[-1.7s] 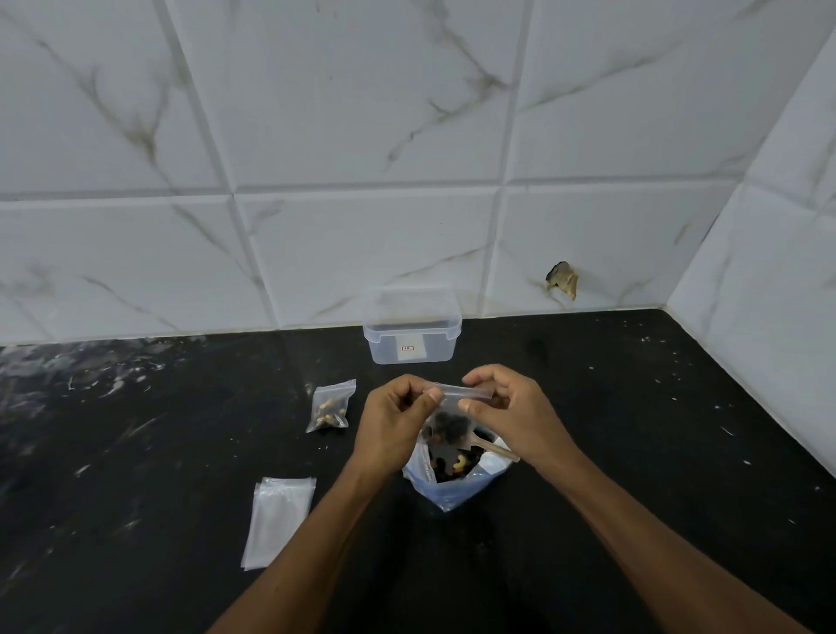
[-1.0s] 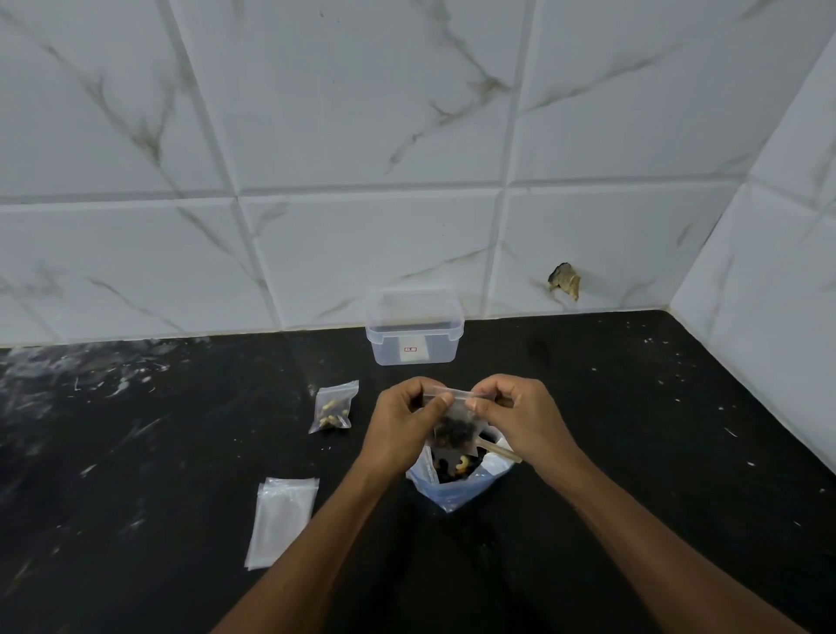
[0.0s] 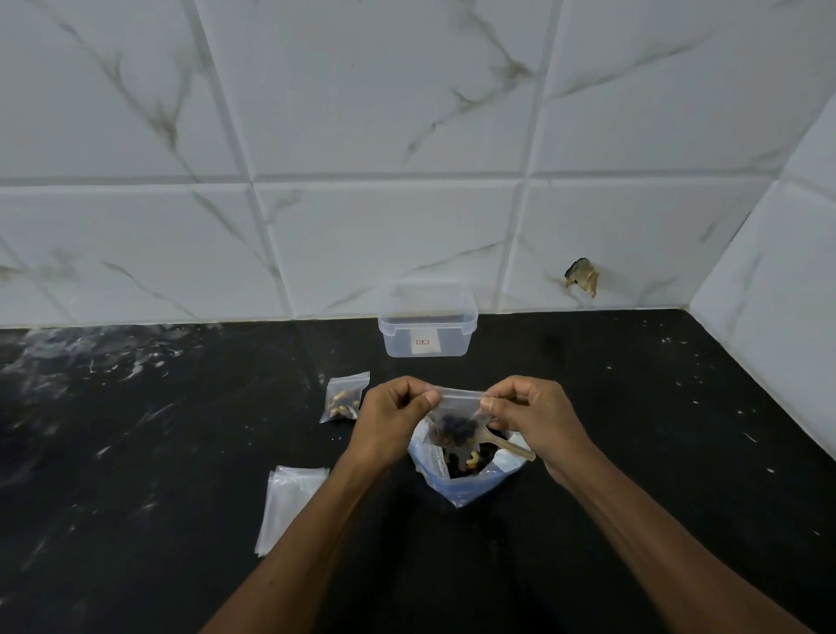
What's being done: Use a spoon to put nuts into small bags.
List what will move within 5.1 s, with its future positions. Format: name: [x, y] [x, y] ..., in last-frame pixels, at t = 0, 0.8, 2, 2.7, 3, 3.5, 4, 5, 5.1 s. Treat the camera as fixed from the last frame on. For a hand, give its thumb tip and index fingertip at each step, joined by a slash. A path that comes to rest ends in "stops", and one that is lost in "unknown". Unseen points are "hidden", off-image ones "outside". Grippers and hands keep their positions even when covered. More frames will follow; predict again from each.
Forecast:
small clear zip bag: [457, 417] [355, 404] [340, 413] stops
small clear zip bag: [287, 505] [287, 505] [287, 505] [279, 514] [282, 499] [381, 426] [452, 423] [475, 409] [463, 403]
left hand: [432, 394]/[439, 400] [320, 408]/[338, 392] [280, 462]/[277, 441] [269, 512]/[286, 502] [276, 452]/[287, 475] [383, 406]/[385, 428] [450, 405]/[466, 420] [494, 436]/[476, 378] [485, 426]/[462, 379]
right hand: [484, 404]/[480, 405] [369, 411]/[365, 405] [335, 466]/[339, 469] [308, 519]/[316, 516] [317, 501]/[320, 502] [409, 439]/[403, 455] [450, 400]/[451, 414] [487, 389]/[497, 408] [494, 374]/[509, 403]

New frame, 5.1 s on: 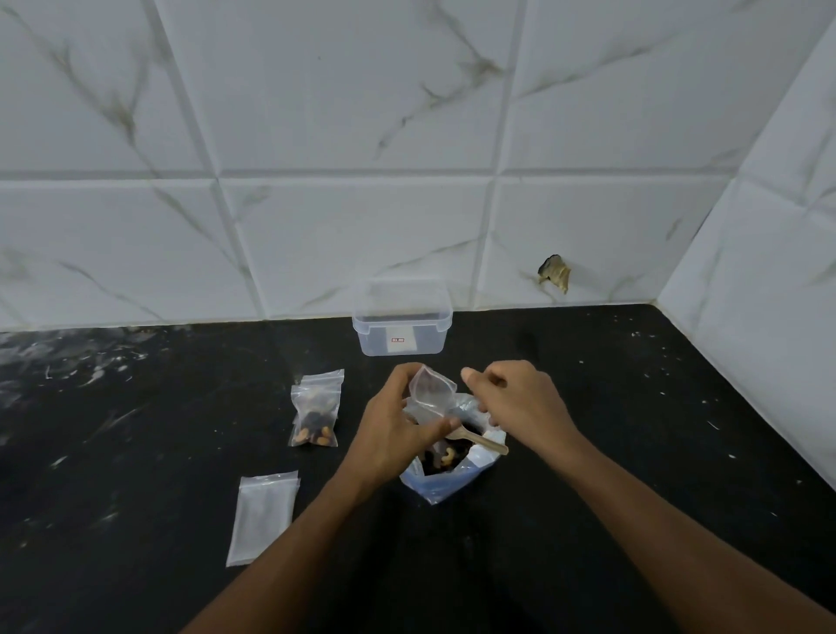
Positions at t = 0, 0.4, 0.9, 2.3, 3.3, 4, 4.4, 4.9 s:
wooden spoon: [477, 439] [470, 435] [470, 426] [488, 379] [448, 385] [481, 415] [460, 439] [453, 446]
small clear zip bag: [431, 399] [403, 418] [417, 432] [421, 403] [439, 394] [387, 403] [389, 424] [391, 422]
left hand: [456, 421]/[434, 375] [430, 440]/[409, 393] [443, 455]/[432, 412] [448, 425]/[421, 378] [474, 417]/[440, 369] [419, 413]/[391, 371] [418, 436]/[396, 399] [420, 436]/[400, 397]
right hand: [465, 369]/[481, 398] [488, 440]/[490, 435] [491, 410]/[483, 414] [532, 375]/[520, 376] [456, 399]/[455, 389] [506, 399]/[498, 411] [485, 434]/[479, 449] [481, 441]/[468, 445]

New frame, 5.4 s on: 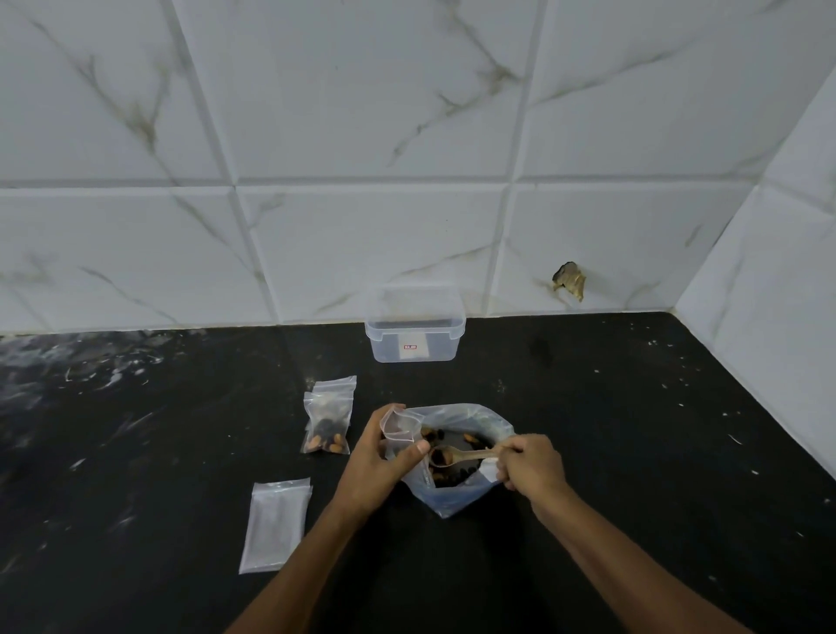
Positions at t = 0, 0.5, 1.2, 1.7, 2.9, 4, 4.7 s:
wooden spoon: [470, 455] [486, 392] [444, 395] [486, 386] [461, 441] [466, 385] [495, 397]
small clear zip bag: [401, 433] [410, 411] [433, 404] [403, 404] [403, 424] [428, 402] [409, 413]
left hand: [427, 448]/[408, 408] [437, 425]/[411, 385] [462, 426]/[432, 378] [433, 415]/[409, 384] [433, 440]/[412, 407] [456, 414]/[431, 380] [438, 424]/[415, 395]
right hand: [506, 457]/[491, 459] [535, 395]/[521, 394] [465, 433]/[465, 419] [519, 378]/[509, 385] [488, 443]/[477, 439] [498, 372]/[485, 375] [525, 386]/[516, 392]

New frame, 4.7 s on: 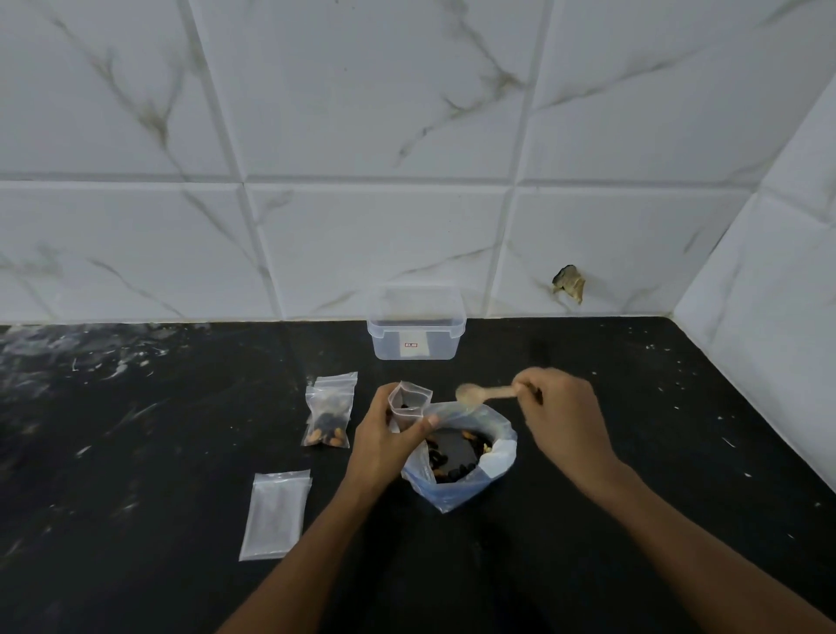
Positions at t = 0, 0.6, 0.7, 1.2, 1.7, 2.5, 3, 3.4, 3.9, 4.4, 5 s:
wooden spoon: [492, 392] [460, 458] [461, 455] [492, 437] [473, 374] [490, 370] [477, 455] stops
small clear zip bag: [409, 407] [414, 421] [413, 419] [406, 411] [428, 398] [412, 400] [411, 402] [430, 398] [440, 390] [452, 391] [456, 393]
left hand: [437, 418]/[415, 389] [443, 436]/[424, 404] [441, 436]/[423, 404] [435, 424]/[415, 396] [453, 413]/[434, 381] [439, 413]/[416, 380] [440, 415]/[414, 382] [459, 411]/[434, 383] [444, 402]/[437, 376] [426, 375]/[437, 376] [441, 375]/[447, 374]
right hand: [522, 382]/[514, 388] [476, 451]/[467, 468] [482, 452]/[470, 464] [533, 443]/[519, 439] [519, 364]/[504, 367] [528, 371]/[517, 364] [502, 455]/[497, 465] [443, 424]/[449, 411] [466, 397]/[459, 393] [482, 376]/[474, 376] [476, 375]/[471, 379]

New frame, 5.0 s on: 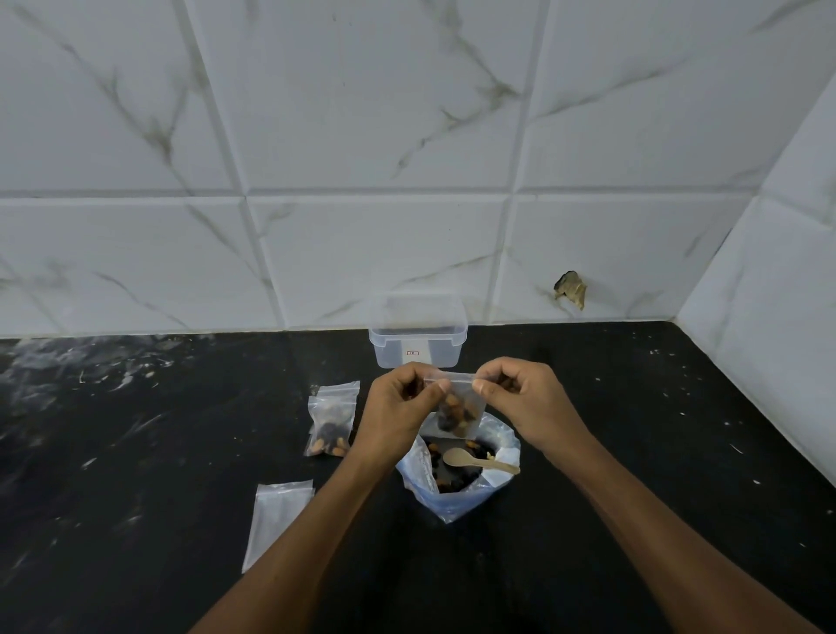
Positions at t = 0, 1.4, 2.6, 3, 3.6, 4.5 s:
small clear zip bag: [456, 403] [462, 408] [458, 408] [461, 414] [459, 410] [360, 420]
left hand: [441, 384]/[447, 383] [454, 389]/[452, 388] [449, 395]/[451, 391] [454, 401]/[457, 397] [428, 397]/[436, 395] [351, 432]/[353, 409]
right hand: [476, 384]/[471, 388] [474, 395]/[469, 394] [480, 393]/[477, 395] [468, 401]/[463, 402] [482, 398]/[479, 400] [397, 430]/[399, 427]

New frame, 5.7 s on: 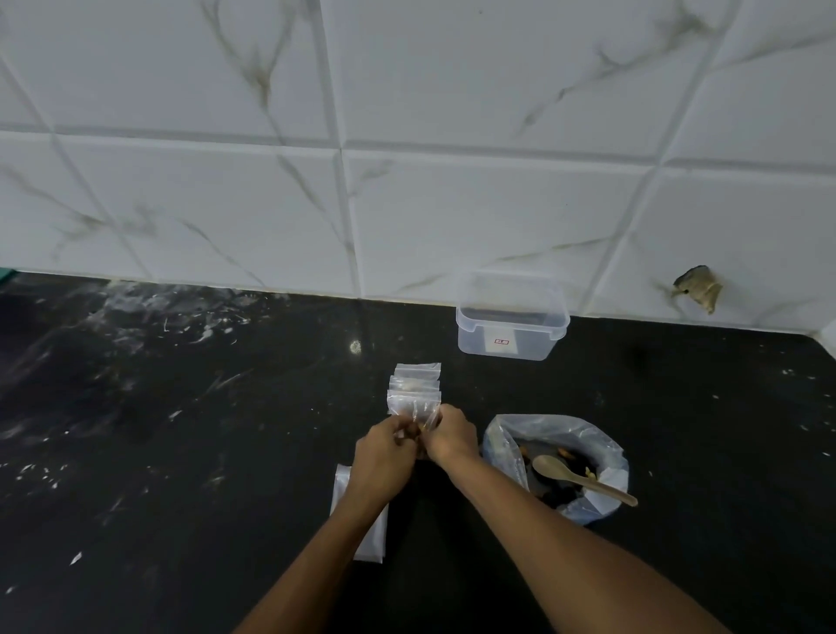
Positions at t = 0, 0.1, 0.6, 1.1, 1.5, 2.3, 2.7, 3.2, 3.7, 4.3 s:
small clear zip bag: [414, 410] [414, 414] [414, 431] stops
small clear zip bag: [361, 516] [361, 516] [361, 516] [357, 536] [365, 538] [370, 534] [427, 480] [540, 451] [587, 465] [614, 445]
left hand: [404, 438]/[426, 434] [397, 431]/[416, 425] [328, 499]/[337, 496] [327, 528]/[343, 526] [330, 525]/[342, 519] [345, 507]/[347, 508] [393, 446]/[395, 451] [531, 415]/[529, 440] [544, 423]/[536, 442] [616, 487]/[592, 387]
right hand: [420, 429]/[426, 422] [416, 436]/[429, 425] [392, 501]/[399, 502] [372, 533]/[385, 522] [383, 532]/[389, 520] [385, 528]/[407, 486] [445, 436]/[440, 440] [530, 432]/[539, 445] [593, 440]/[591, 446] [612, 431]/[611, 425]

